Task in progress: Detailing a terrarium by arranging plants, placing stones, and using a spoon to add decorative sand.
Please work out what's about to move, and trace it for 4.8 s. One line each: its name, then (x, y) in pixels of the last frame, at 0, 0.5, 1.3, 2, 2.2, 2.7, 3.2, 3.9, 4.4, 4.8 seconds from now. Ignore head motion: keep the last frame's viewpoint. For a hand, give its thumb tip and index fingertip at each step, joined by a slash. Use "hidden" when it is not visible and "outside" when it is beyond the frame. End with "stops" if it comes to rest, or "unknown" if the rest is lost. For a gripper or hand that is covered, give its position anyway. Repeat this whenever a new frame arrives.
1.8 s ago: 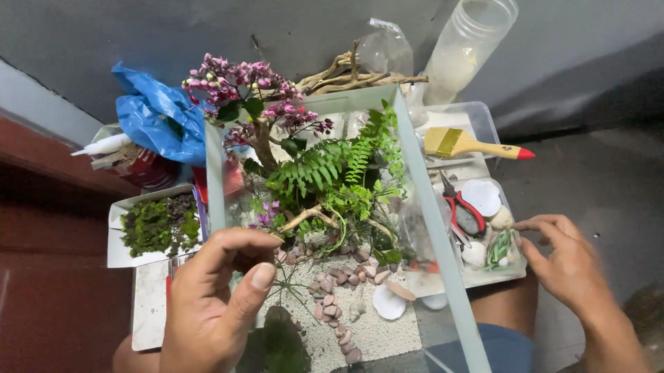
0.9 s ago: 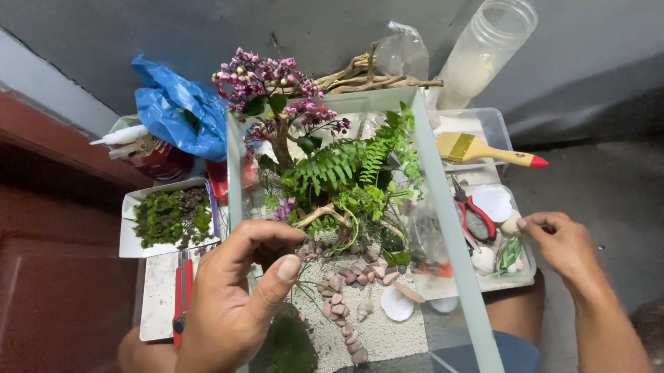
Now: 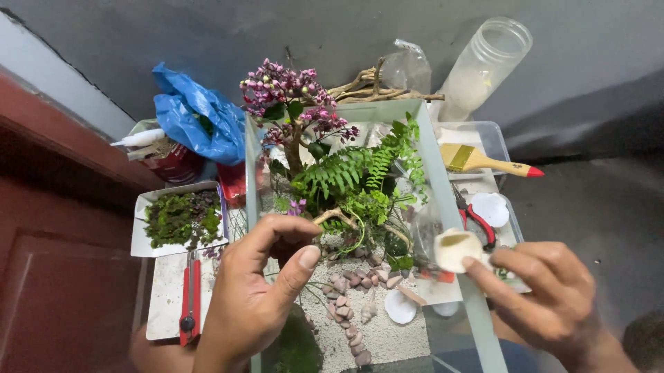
cream cup-shaped seashell: (458, 251) (396, 252) (335, 244) (346, 252) (345, 252) (350, 258) (378, 205) (389, 196) stops
left hand: (315, 252)/(319, 239) (347, 273)/(339, 226) (349, 278)/(333, 210) (357, 285)/(336, 223) (353, 281)/(336, 222) (359, 289)/(332, 190) (162, 254)/(176, 221) (211, 224)/(205, 212) (244, 203)/(239, 191) (211, 173)/(210, 170)
right hand: (480, 274)/(472, 263) (428, 283)/(418, 265) (361, 268)/(356, 250) (355, 272)/(343, 229) (353, 278)/(342, 230) (352, 287)/(337, 232) (368, 239)/(377, 185) (378, 224)/(385, 179) stops

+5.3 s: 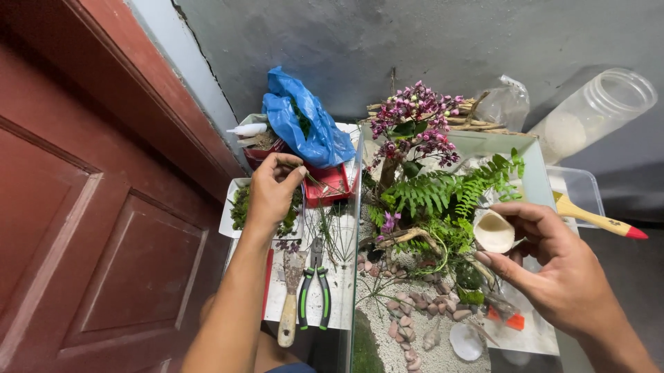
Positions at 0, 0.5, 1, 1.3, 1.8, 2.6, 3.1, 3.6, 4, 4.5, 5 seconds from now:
cream cup-shaped seashell: (494, 231) (484, 238) (416, 280) (354, 243) (333, 239) (425, 254) (462, 259) (465, 255) (464, 254) (458, 254) (478, 265)
thin wispy plant sprig: (316, 182) (312, 181) (334, 187) (318, 194) (308, 197) (316, 191) (332, 192) (328, 196) (328, 196) (310, 188) (422, 224)
left hand: (303, 170)/(301, 164) (301, 164)/(295, 152) (334, 183)/(325, 159) (317, 181)/(307, 156) (306, 188)/(298, 161) (292, 173)/(293, 163) (305, 194)/(317, 197) (316, 205)/(314, 203) (318, 207)/(317, 206) (280, 169)/(291, 160) (408, 238)/(402, 217)
right hand: (482, 257)/(491, 213) (474, 266)/(476, 218) (423, 318)/(384, 254) (361, 280)/(336, 229) (339, 274)/(316, 226) (430, 286)/(400, 229) (469, 287)/(442, 234) (474, 280)/(445, 230) (473, 279)/(445, 230) (459, 280)/(436, 232) (485, 299)/(453, 239)

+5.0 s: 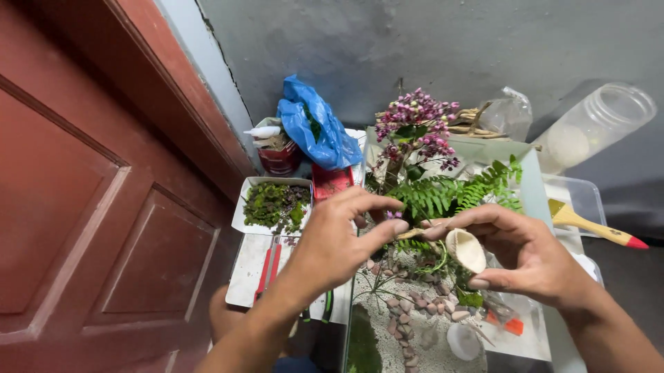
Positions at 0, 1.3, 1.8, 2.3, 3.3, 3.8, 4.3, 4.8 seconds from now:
cream cup-shaped seashell: (466, 251) (440, 240) (445, 230) (450, 227) (447, 230) (449, 223) (452, 214) (452, 214)
thin wispy plant sprig: (417, 214) (447, 218) (453, 214) (456, 210) (463, 208) (465, 208) (469, 202) (469, 202)
left hand: (403, 226)/(400, 209) (442, 230)/(443, 218) (435, 225)/(421, 199) (439, 225)/(431, 201) (435, 226)/(439, 215) (437, 225)/(439, 212) (456, 247)/(449, 192) (464, 242)/(456, 187)
right hand: (470, 280)/(445, 228) (441, 264)/(433, 220) (442, 258)/(434, 213) (450, 250)/(439, 206) (455, 235)/(448, 206) (446, 250)/(441, 208) (458, 233)/(445, 198) (464, 230)/(447, 212)

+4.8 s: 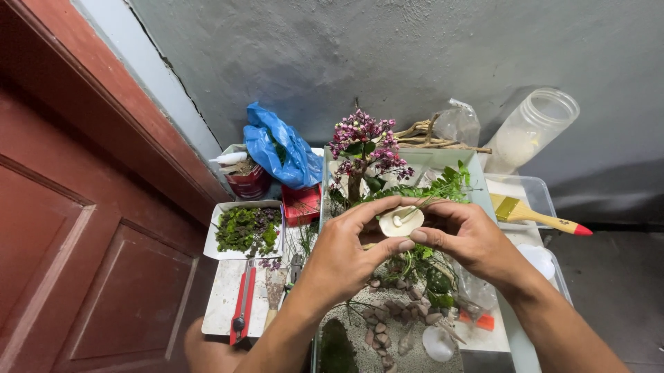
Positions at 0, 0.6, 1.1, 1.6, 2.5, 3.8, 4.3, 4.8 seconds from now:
cream cup-shaped seashell: (400, 221) (397, 226) (401, 227) (405, 234) (407, 243) stops
left hand: (409, 246)/(400, 196) (405, 248)/(397, 207) (405, 250)/(401, 208) (410, 256)/(400, 208) (412, 262)/(413, 221) (415, 269)/(435, 215) (414, 265)/(432, 207) (412, 263)/(432, 207)
right hand: (412, 235)/(400, 219) (416, 222)/(405, 198) (413, 224)/(407, 201) (418, 225)/(413, 219) (418, 214)/(421, 221) (412, 231)/(410, 235) (415, 231)/(405, 227) (418, 230)/(407, 229)

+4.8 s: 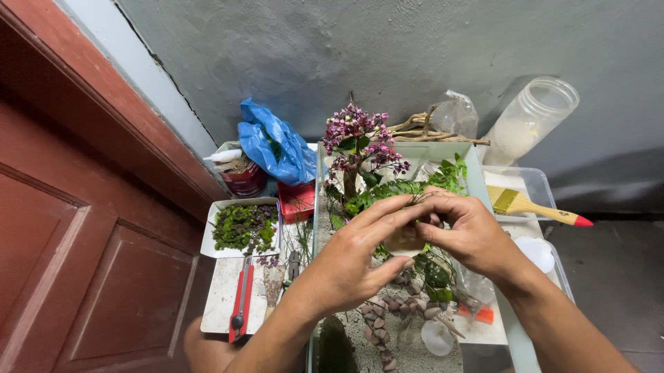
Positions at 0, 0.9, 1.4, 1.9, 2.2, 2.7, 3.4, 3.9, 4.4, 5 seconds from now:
yellow paintbrush with red tip: (532, 207) (532, 207) (531, 206) (556, 187) (565, 264) (545, 287) (539, 287) stops
metal spoon: hidden hidden hidden hidden hidden hidden hidden (488, 193) (523, 195) (538, 193)
left hand: (408, 259)/(427, 202) (405, 255)/(415, 200) (407, 254)/(415, 201) (407, 255)/(412, 202) (408, 254)/(415, 201) (411, 254)/(418, 201) (408, 252)/(415, 204) (408, 249)/(419, 201) (408, 251)/(424, 203) (409, 251)/(426, 205)
right hand: (414, 225)/(403, 224) (497, 186)/(478, 174) (556, 217)/(562, 198) (581, 210)/(579, 195) (578, 301)/(588, 291) (549, 325)/(562, 314) (481, 196)/(513, 206) (499, 195)/(516, 200) (543, 185)/(541, 190) (562, 181)/(553, 183)

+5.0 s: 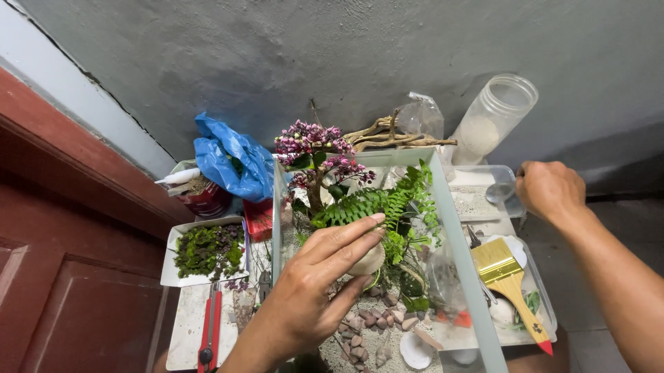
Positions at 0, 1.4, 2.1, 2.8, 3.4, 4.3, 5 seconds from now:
cream cup-shaped seashell: (366, 258) (366, 255) (365, 255) (357, 259) (355, 261) (356, 262) (360, 288)
thin wispy plant sprig: (379, 224) (379, 221) (377, 220) (374, 218) (373, 219) (374, 218) (377, 240)
metal spoon: (505, 191) (481, 190) (510, 163) (408, 235) (402, 237) (398, 241) (418, 265)
left hand: (369, 276)/(382, 226) (370, 274)/(381, 222) (369, 276)/(381, 223) (369, 275)/(378, 222) (370, 274)/(376, 219) (370, 276)/(374, 218) (369, 304)/(380, 245)
right hand: (528, 178)/(520, 179) (502, 184)/(501, 190) (541, 151)/(539, 155) (428, 206)/(438, 227) (420, 209)/(428, 230) (417, 207)/(433, 238) (447, 231)/(463, 268)

